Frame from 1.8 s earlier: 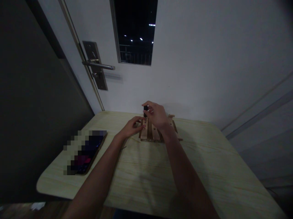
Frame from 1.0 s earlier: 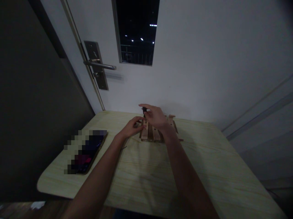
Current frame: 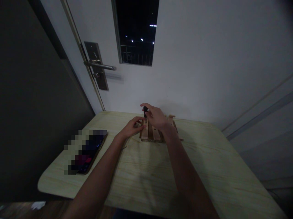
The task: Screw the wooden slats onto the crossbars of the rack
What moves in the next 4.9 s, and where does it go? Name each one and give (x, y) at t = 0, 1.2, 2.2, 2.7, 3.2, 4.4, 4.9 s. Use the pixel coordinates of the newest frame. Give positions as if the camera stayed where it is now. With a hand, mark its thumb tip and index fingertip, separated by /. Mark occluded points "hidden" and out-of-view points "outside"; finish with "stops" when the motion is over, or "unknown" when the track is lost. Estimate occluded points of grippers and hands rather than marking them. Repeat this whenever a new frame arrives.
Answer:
right hand: (147, 113)/(140, 107) (148, 113)/(142, 107) (149, 114)/(142, 105) (147, 113)/(143, 108) (148, 112)/(142, 105) (149, 110)/(146, 104) (148, 110)/(144, 105)

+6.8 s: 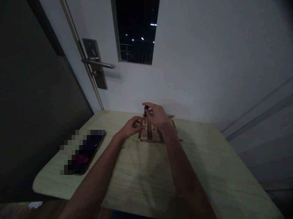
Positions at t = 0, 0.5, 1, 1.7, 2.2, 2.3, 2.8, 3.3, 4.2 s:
right hand: (147, 110)/(142, 105) (144, 108)/(142, 106) (144, 111)/(143, 107) (146, 110)/(142, 104) (150, 110)/(146, 103) (150, 110)/(146, 105) (145, 111)/(148, 108) stops

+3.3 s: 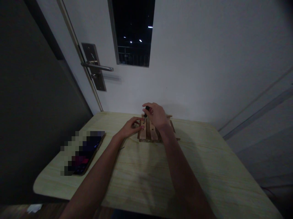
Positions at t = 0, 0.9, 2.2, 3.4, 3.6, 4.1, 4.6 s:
left hand: (143, 128)/(143, 120) (143, 127)/(143, 120) (144, 121)/(143, 121) (144, 125)/(144, 122) stops

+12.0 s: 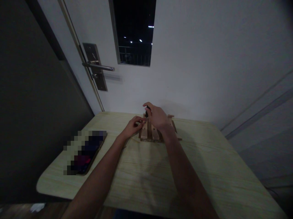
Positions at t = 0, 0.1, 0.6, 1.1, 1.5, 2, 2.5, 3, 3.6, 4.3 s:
right hand: (146, 109)/(143, 107) (146, 109)/(144, 108) (140, 112)/(145, 111) (146, 106)/(149, 107) (140, 106)/(144, 109) (145, 104)/(142, 107) (146, 108)/(141, 106) (142, 107)/(144, 109) (147, 105)/(144, 107) (145, 107)/(146, 106)

